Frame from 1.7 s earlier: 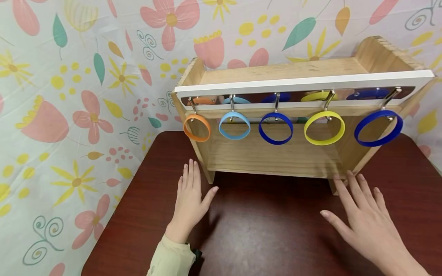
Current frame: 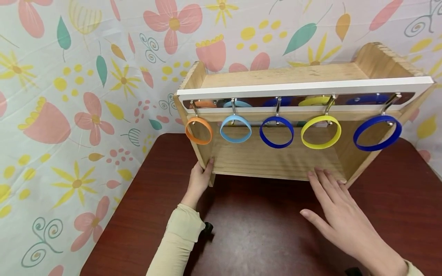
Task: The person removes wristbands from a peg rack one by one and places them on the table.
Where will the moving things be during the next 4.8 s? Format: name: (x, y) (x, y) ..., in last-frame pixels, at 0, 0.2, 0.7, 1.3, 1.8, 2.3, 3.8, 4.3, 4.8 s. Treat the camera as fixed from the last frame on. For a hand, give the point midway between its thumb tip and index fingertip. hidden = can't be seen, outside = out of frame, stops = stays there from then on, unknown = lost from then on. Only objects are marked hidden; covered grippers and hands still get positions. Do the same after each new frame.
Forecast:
right hand: (312, 192) (307, 190) (298, 187) (287, 182) (277, 180) (268, 176) (244, 162) (238, 159) (231, 154)

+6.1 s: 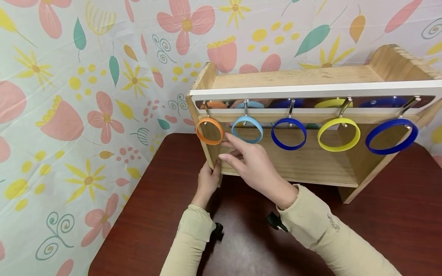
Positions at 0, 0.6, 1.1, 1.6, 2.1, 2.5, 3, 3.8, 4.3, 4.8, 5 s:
orange wristband: (210, 131) (210, 131) (207, 132) (207, 133) (208, 138) (212, 145) (222, 153) (232, 162) (239, 166) (245, 170) (247, 170)
right hand: (227, 144) (222, 145) (220, 146) (224, 142) (227, 141) (231, 147) (241, 156) (251, 165) (259, 170) (264, 173) (267, 174)

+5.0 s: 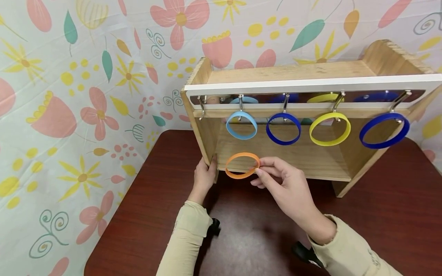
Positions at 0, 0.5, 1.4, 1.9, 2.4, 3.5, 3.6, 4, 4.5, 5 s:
orange wristband: (242, 166) (247, 169) (251, 176) (251, 179) (251, 182) (250, 194) (250, 195) (250, 198) (249, 201) (248, 203)
right hand: (262, 169) (267, 172) (271, 179) (270, 182) (270, 185) (268, 197) (268, 198) (268, 200) (266, 202) (266, 205)

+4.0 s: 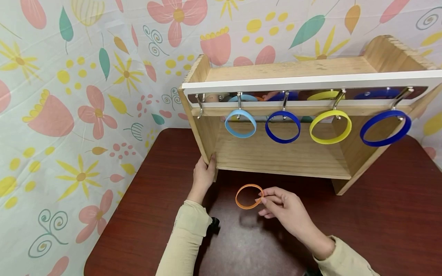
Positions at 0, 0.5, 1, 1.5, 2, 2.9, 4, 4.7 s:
orange wristband: (249, 196) (248, 200) (248, 202) (247, 207) (247, 211) (248, 215) stops
right hand: (267, 198) (266, 201) (266, 203) (264, 207) (264, 211) (264, 217) (266, 216) (266, 209)

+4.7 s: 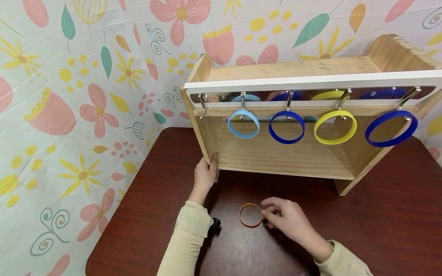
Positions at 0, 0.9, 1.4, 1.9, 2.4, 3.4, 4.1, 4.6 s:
right hand: (268, 209) (270, 193) (270, 186) (272, 181) (275, 175) (271, 160) (267, 155) (265, 150)

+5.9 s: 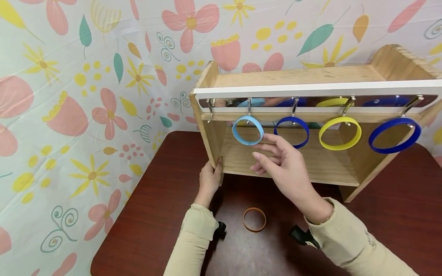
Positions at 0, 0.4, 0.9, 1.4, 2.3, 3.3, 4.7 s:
light blue wristband: (248, 130) (248, 131) (249, 131) (249, 132) (250, 145) (261, 155) (272, 162)
right hand: (263, 146) (265, 146) (267, 144) (270, 142) (272, 146) (283, 157) (295, 165)

